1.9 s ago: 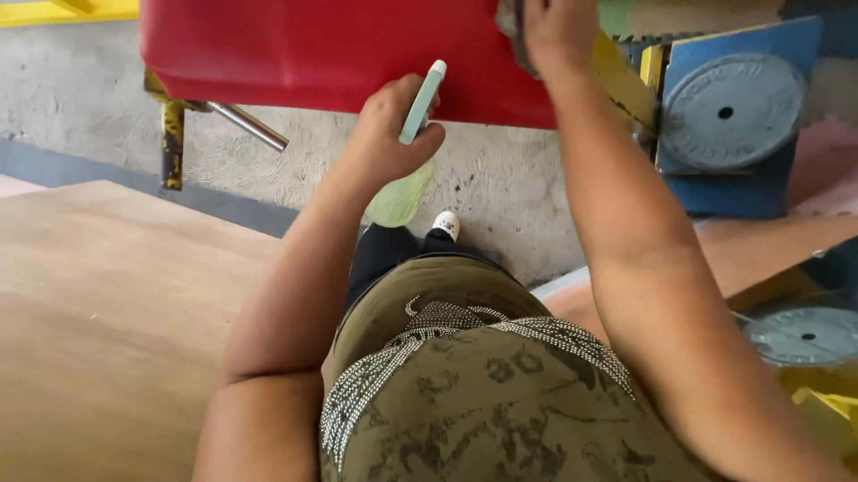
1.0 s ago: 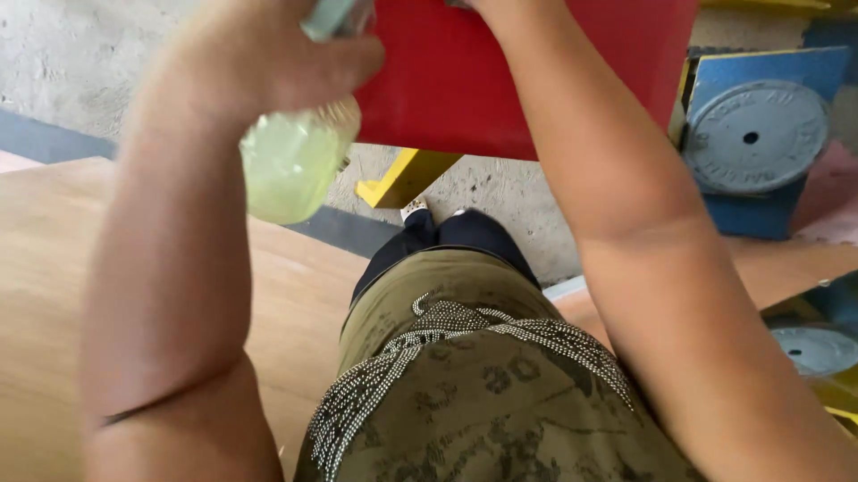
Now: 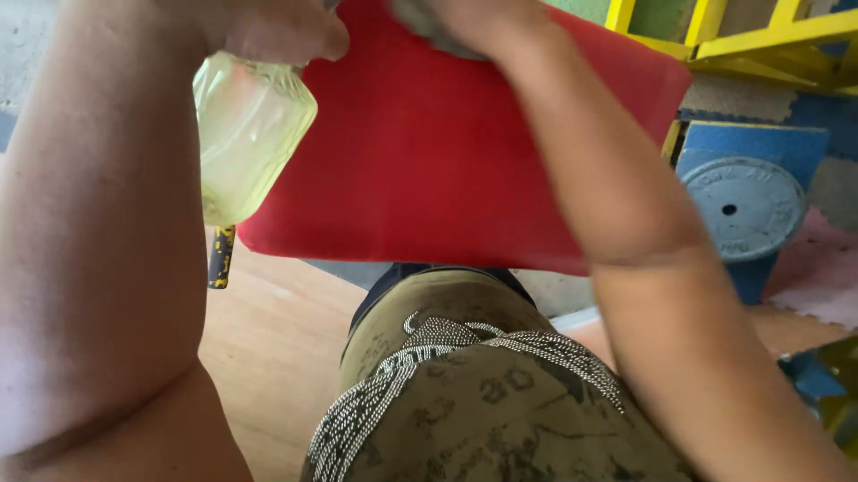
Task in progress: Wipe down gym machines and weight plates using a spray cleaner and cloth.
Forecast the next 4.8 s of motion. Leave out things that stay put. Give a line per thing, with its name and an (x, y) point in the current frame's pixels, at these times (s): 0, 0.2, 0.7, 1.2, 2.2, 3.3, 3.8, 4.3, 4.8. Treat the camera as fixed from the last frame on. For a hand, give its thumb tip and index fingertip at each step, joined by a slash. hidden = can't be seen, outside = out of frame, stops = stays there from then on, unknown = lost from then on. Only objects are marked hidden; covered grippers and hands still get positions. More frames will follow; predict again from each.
translucent green spray bottle: (251, 118) (246, 114) (218, 170) (222, 262) (402, 373) (559, 338) (561, 359) (555, 352) (542, 338)
round brown cleaning cloth: (436, 27) (546, 36) outside (441, 38) (496, 231) (619, 248) (603, 162) (606, 178) (607, 201)
left hand: (327, 59)/(311, 67) (320, 43)/(303, 62) (296, 96)/(277, 64) (268, 216)/(264, 172) (454, 338)/(449, 311) (592, 294)/(570, 281) (585, 313)/(566, 300) (608, 296)/(568, 290) (612, 292)/(567, 274)
right hand: outside/(434, 13) outside (276, 85)/outside (393, 43)/outside (452, 282)/(460, 249) (602, 274)/(622, 233) (575, 179)/(605, 138) (569, 201)/(592, 158) (574, 225)/(603, 185)

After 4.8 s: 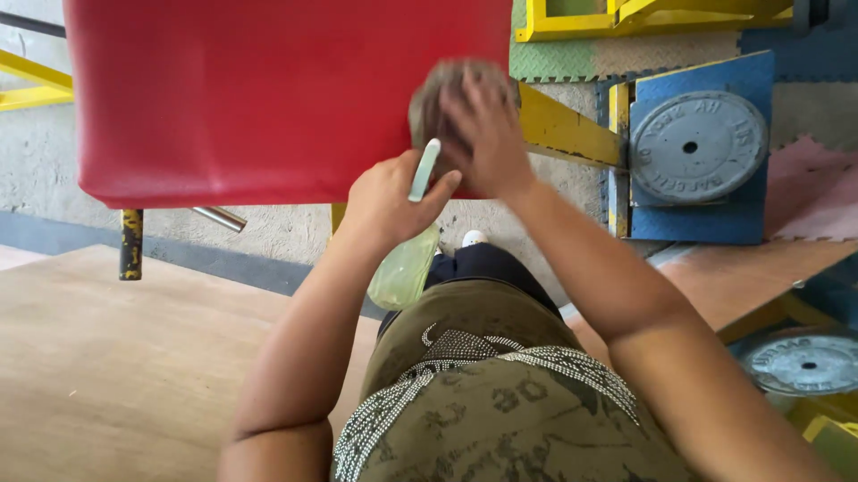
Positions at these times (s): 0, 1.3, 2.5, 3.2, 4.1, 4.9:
translucent green spray bottle: (408, 246) (448, 183) (452, 200) (415, 220) (396, 210) (517, 177)
round brown cleaning cloth: (460, 110) (465, 76) (392, 3) hidden (433, 114) (486, 59)
left hand: (455, 178)/(420, 177) (467, 95)/(435, 115) (419, 148)/(409, 152) (400, 174)/(372, 165) (398, 146)/(374, 135) (510, 105)/(487, 110)
right hand: (441, 144)/(447, 93) (451, 138)/(433, 95) (382, 57)/outside unknown

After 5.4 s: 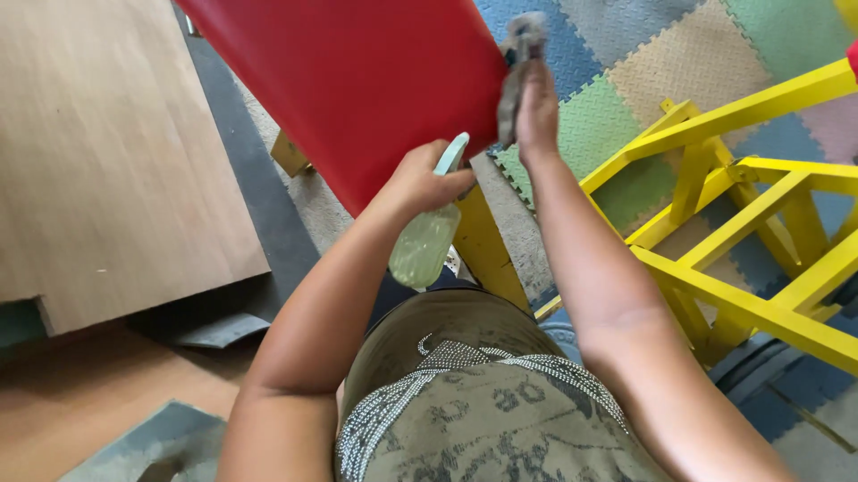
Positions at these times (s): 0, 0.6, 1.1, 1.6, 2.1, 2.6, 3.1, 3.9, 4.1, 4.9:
translucent green spray bottle: (426, 230) (357, 266) (311, 288) (243, 285) (261, 292) (248, 198) (240, 211) (299, 287) (320, 278) (371, 182)
round brown cleaning cloth: (517, 78) (390, 165) (487, 117) (328, 255) (344, 162) hidden hidden (471, 159) (470, 140) (514, 47)
left hand: (471, 177)/(459, 165) (394, 205)/(382, 190) (342, 237)/(333, 223) (265, 232)/(256, 216) (279, 237)/(270, 220) (250, 135)/(234, 129) (241, 149)/(230, 149) (332, 240)/(329, 220) (359, 234)/(349, 216) (417, 128)/(395, 116)
right hand: (527, 68)/(524, 56) (376, 205)/(379, 166) (465, 125)/(507, 112) (339, 251)/(347, 218) (329, 206)/(310, 171) unknown

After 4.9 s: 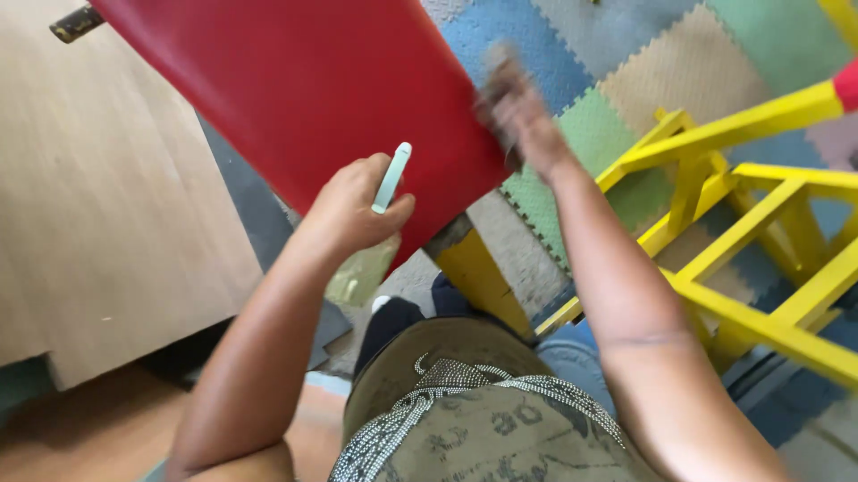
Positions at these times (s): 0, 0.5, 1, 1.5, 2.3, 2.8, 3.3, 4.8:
translucent green spray bottle: (366, 254) (320, 120) (254, 84) (321, 201) (267, 276) (207, 262) (240, 260) (14, 78)
round brown cleaning cloth: (501, 100) outside outside (515, 151) (342, 91) (459, 122) (349, 187) outside
left hand: (409, 200)/(387, 188) (374, 57)/(342, 45) (297, 0)/outside (372, 133)/(350, 119) (304, 225)/(289, 211) (263, 231)/(261, 209) (292, 227)/(293, 205) (65, 29)/(64, 16)
right hand: (513, 102)/(515, 70) (371, 36)/outside outside (509, 149)/(503, 128) (314, 117)/(311, 65) (439, 128)/(462, 99) (319, 229)/(326, 188) outside

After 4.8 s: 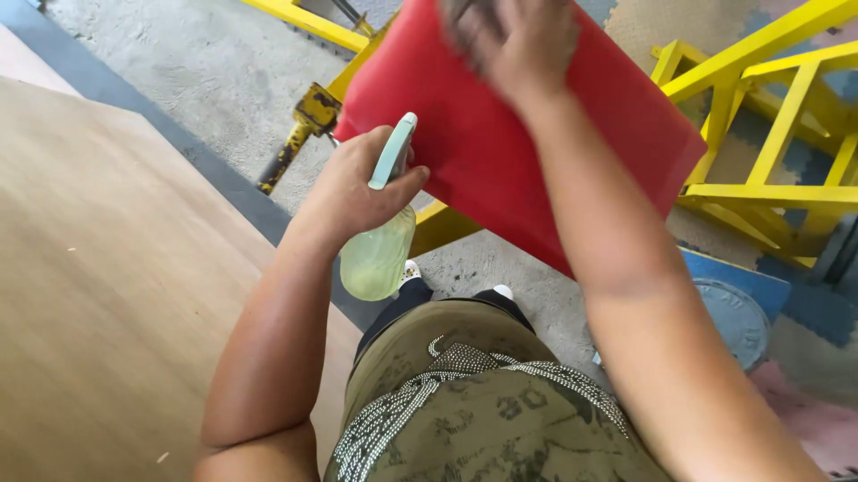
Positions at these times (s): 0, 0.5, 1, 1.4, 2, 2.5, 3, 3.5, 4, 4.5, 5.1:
translucent green spray bottle: (378, 236) (326, 206) (317, 206) (441, 210) (640, 333) (648, 332) (674, 326) (744, 303) (702, 190) (660, 197) (663, 207)
round brown cleaning cloth: (485, 24) (397, 65) (454, 109) (495, 141) (671, 276) (637, 237) (632, 237) (613, 233) (635, 253) (651, 280) (663, 277)
left hand: (423, 175)/(401, 165) (360, 140)/(351, 121) (357, 150)/(347, 142) (490, 167)/(483, 143) (681, 306)/(676, 292) (673, 307)/(667, 293) (689, 308)/(687, 287) (759, 297)/(758, 282) (700, 240)/(706, 241) (650, 231)/(656, 235) (652, 241)/(660, 246)
right hand: (458, 43)/outside (367, 96)/(369, 66) unknown

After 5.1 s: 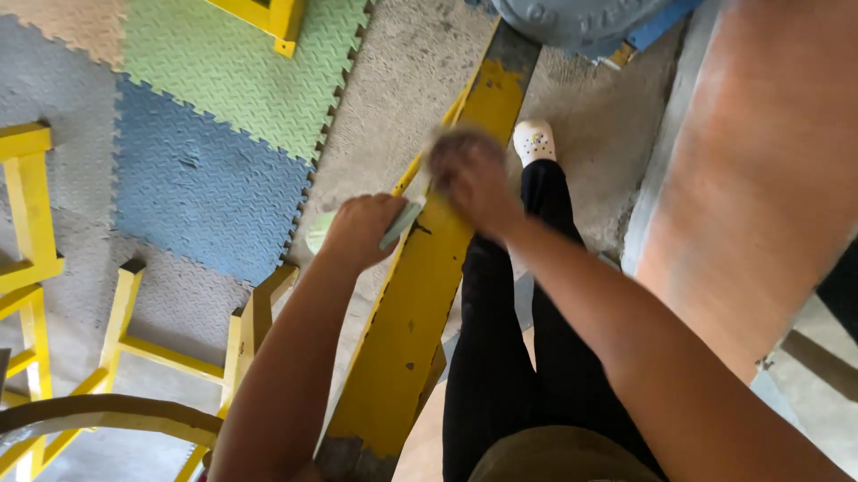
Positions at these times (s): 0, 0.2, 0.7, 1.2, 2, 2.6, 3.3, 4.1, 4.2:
translucent green spray bottle: (335, 229) (342, 209) (361, 178) (378, 135) (413, 105) (504, 26) (505, 21) (482, 19) (480, 29)
round brown cleaning cloth: (465, 163) (469, 157) (503, 101) (486, 117) (494, 142) outside outside (551, 3) (577, 18)
left hand: (396, 234)/(405, 208) (405, 212)/(415, 188) (424, 179)/(428, 165) (440, 142)/(440, 121) (469, 102)/(463, 80) (522, 16)/outside (526, 23)/outside (500, 10)/(486, 8) (501, 21)/(488, 15)
right hand: (450, 187)/(439, 166) (450, 186)/(454, 153) (483, 122)/(488, 94) (479, 146)/(470, 116) (511, 167)/(496, 142) outside outside (548, 36)/(531, 21) (570, 49)/(553, 35)

